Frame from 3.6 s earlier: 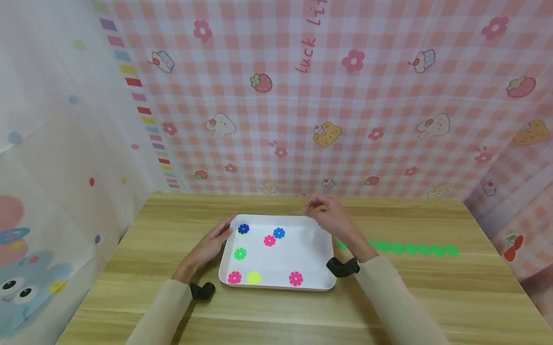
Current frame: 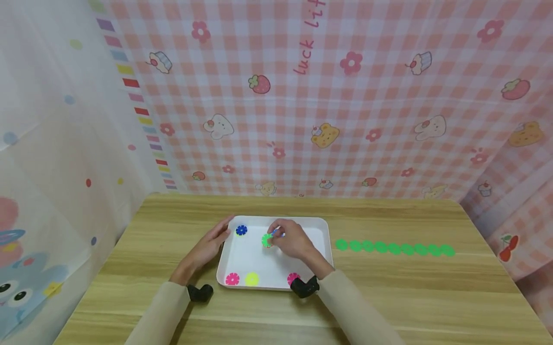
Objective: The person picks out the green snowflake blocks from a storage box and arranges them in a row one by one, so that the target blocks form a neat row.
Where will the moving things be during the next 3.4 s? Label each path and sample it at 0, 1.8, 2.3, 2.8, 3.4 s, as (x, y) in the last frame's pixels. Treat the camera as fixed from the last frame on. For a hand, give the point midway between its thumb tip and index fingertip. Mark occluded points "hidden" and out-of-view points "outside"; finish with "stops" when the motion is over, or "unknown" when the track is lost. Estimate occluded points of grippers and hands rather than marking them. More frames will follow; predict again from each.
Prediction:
green snowflake block: (267, 240) (436, 239) (460, 248) stops
right hand: (267, 235) (428, 234) (454, 242) unknown

